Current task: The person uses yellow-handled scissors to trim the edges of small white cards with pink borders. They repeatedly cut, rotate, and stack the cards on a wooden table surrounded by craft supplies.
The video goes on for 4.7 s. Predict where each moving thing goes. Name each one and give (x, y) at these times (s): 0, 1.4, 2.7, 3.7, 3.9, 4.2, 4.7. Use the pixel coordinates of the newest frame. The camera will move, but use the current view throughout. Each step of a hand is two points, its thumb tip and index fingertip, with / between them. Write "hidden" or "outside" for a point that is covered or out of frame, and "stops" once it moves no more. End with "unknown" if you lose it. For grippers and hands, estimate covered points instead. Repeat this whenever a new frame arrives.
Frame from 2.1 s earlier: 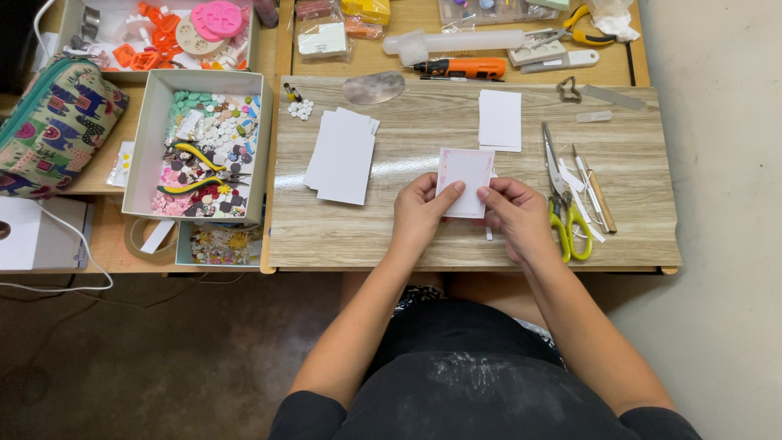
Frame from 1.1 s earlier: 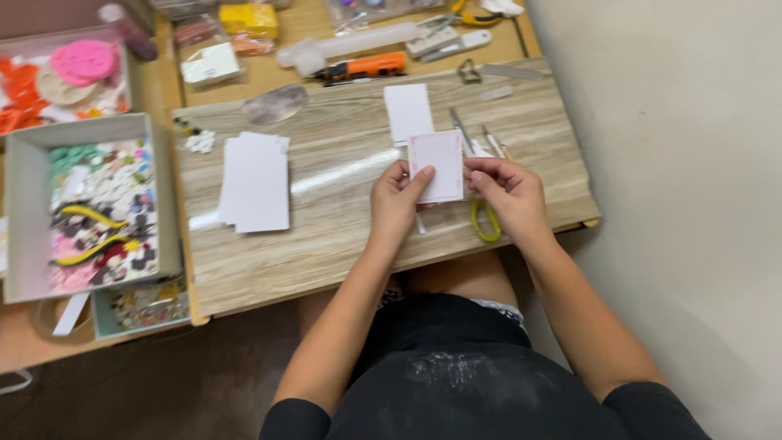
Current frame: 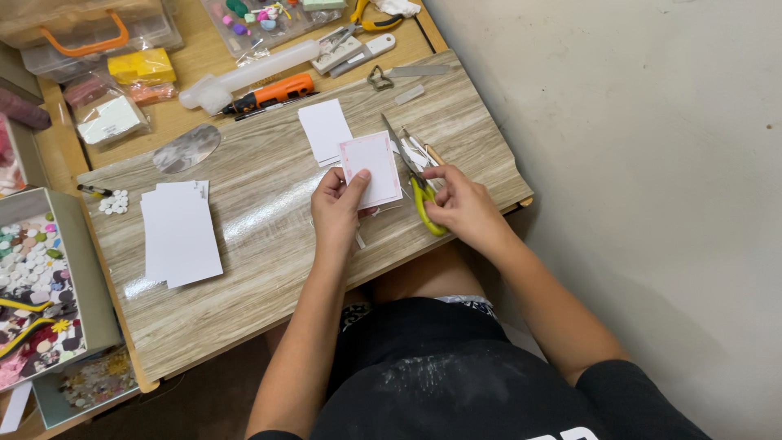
white card with pink border: (370, 170) (277, 188) (293, 190) (292, 191) (294, 191) stops
yellow-handled scissors: (413, 175) (341, 250) (343, 252) (343, 248) stops
left hand: (364, 172)/(359, 181) (266, 187)/(268, 192) (286, 194)/(285, 201) stops
right hand: (426, 207)/(425, 177) (369, 292)/(347, 235) (365, 290)/(353, 245) (365, 285)/(353, 250) stops

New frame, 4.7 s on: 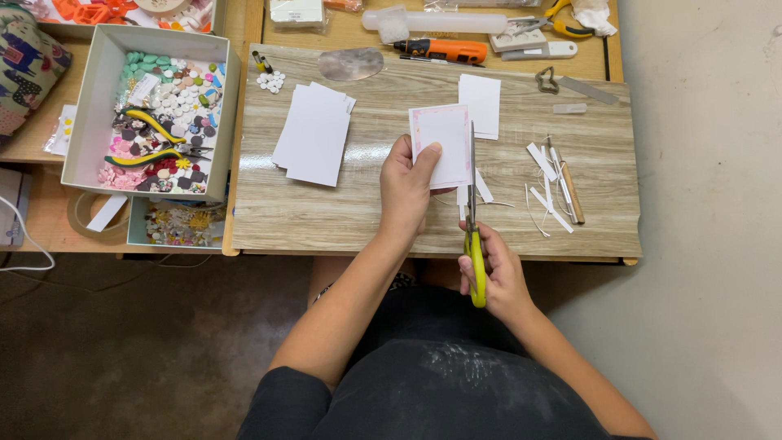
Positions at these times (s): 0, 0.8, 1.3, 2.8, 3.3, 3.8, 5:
white card with pink border: (441, 147) (442, 149) (446, 156) (445, 157) (451, 166) (451, 170) (444, 173)
left hand: (432, 145)/(427, 151) (433, 149)/(427, 155) (437, 155)/(432, 162) (434, 154)/(430, 162) (442, 165)/(438, 170) stops
right hand: (462, 257)/(462, 224) (465, 258)/(461, 224) (465, 255)/(464, 222) (460, 252)/(461, 223) (466, 248)/(467, 219) stops

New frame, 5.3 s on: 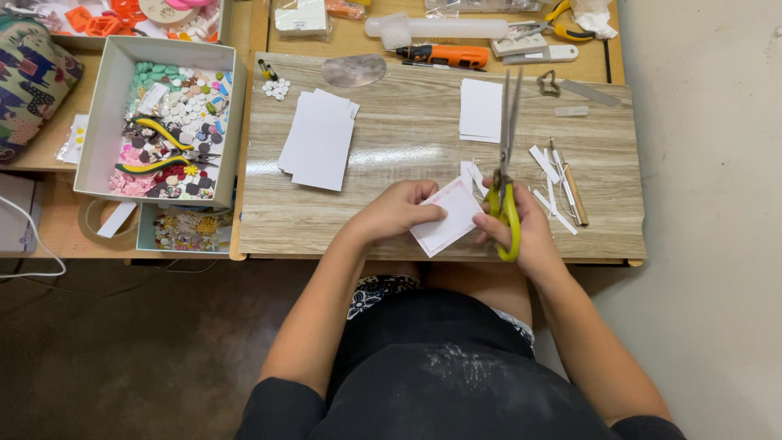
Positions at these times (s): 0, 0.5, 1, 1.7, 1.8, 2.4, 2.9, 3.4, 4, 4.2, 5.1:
white card with pink border: (445, 216) (453, 206) (453, 193) (462, 201) (463, 198) (459, 199) (433, 160) (447, 168) stops
yellow-handled scissors: (505, 169) (504, 160) (508, 164) (518, 162) (519, 162) (522, 167) (488, 226) (481, 239) stops
left hand: (445, 214)/(431, 212) (448, 199)/(438, 199) (448, 193)/(439, 191) (452, 198)/(441, 196) (465, 200)/(449, 197) (455, 200)/(451, 199) (429, 158)/(429, 154) (445, 168)/(443, 162) stops
right hand: (476, 218)/(488, 184) (469, 203)/(479, 174) (472, 200)/(486, 175) (467, 198)/(486, 165) (467, 197)/(490, 163) (472, 200)/(494, 172) (474, 282)/(470, 228) (467, 287)/(469, 238) (466, 287)/(469, 239) (466, 286)/(468, 238) (466, 280)/(463, 245)

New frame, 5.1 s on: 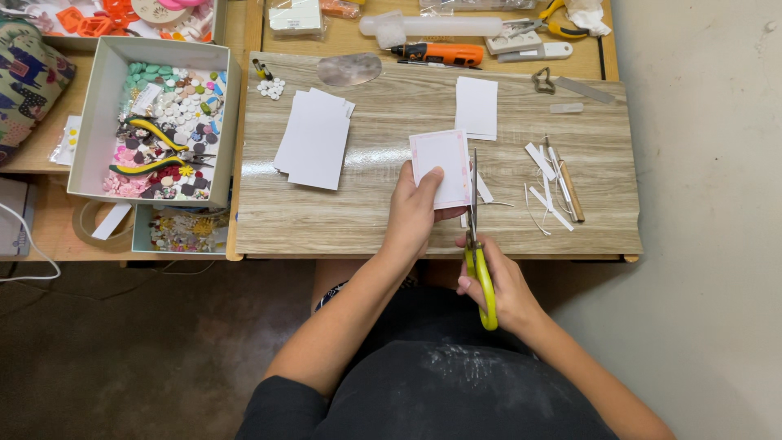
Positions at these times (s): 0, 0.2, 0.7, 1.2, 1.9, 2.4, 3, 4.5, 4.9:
white card with pink border: (440, 169) (441, 169) (441, 169) (440, 170) (439, 170) (439, 171) (438, 177) (441, 185) (444, 190)
left hand: (436, 169)/(435, 166) (434, 168)/(432, 166) (436, 170)/(435, 167) (436, 170)/(434, 167) (438, 169)/(436, 167) (440, 167)/(438, 166) (433, 175)/(432, 173) (441, 184)/(440, 183) (443, 189)/(440, 189)
right hand: (462, 279)/(459, 244) (462, 276)/(460, 246) (463, 277)/(461, 251) (463, 274)/(460, 252) (460, 271)/(459, 252) (461, 269)/(460, 252) (459, 269)/(459, 247) (459, 261)/(459, 250) (458, 256)/(459, 242)

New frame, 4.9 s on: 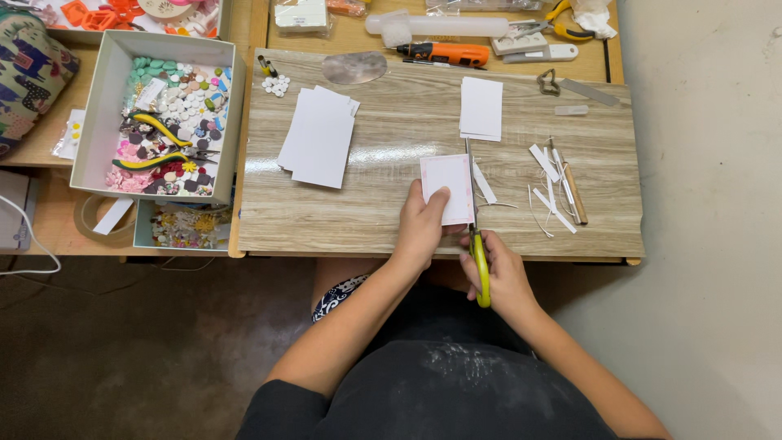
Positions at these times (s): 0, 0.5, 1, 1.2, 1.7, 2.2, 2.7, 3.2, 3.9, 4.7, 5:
white card with pink border: (447, 189) (440, 191) (438, 213) (439, 210) (446, 183) (444, 187) (444, 187) (427, 177) (428, 180) (437, 185) (440, 189)
yellow-handled scissors: (474, 224) (478, 210) (481, 153) (485, 152) (510, 158) (510, 161) (510, 161) (517, 170) stops
left hand: (446, 189)/(444, 189) (440, 189)/(437, 185) (438, 216)/(432, 212) (436, 210)/(427, 205) (436, 188)/(426, 187) (442, 185)/(433, 194) (446, 185)/(435, 193) (426, 176)/(417, 177) (427, 177)/(419, 181) (439, 183)/(426, 187) (449, 188)/(435, 184)
right hand: (461, 256)/(462, 242) (467, 242)/(464, 227) (453, 206)/(459, 172) (455, 205)/(462, 172) (459, 187)/(479, 170) (459, 190)/(478, 174) (460, 189)/(477, 175) (466, 201)/(482, 175) stops

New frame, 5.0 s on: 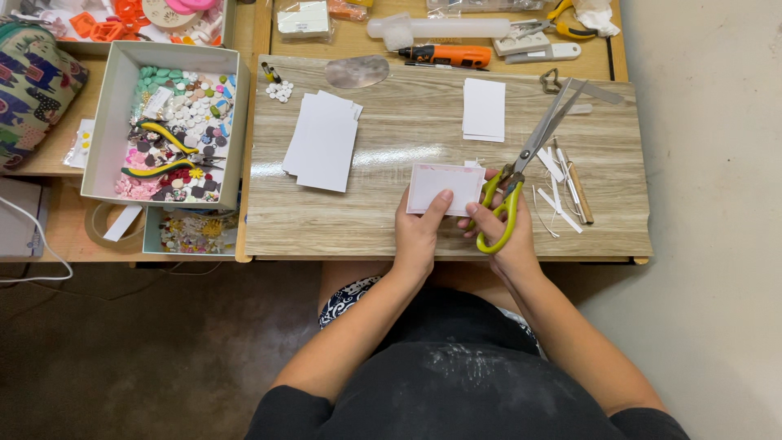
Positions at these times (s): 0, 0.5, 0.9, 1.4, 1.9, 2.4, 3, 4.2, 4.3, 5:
white card with pink border: (445, 191) (422, 169) (428, 167) (430, 170) (441, 176) stops
yellow-handled scissors: (519, 167) (487, 204) (474, 225) (473, 230) (481, 235) (482, 237) (481, 238) (476, 234) stops
left hand: (453, 190)/(440, 186) (427, 167)/(414, 162) (432, 165)/(420, 158) (435, 168)/(421, 159) (446, 174)/(432, 167) (447, 176)/(435, 170) stops
right hand: (470, 204)/(489, 173) (468, 251)/(462, 210) (455, 276)/(456, 229) (451, 278)/(457, 231) (461, 281)/(467, 237) (461, 284)/(467, 239) (461, 279)/(466, 245) (462, 269)/(463, 255) stops

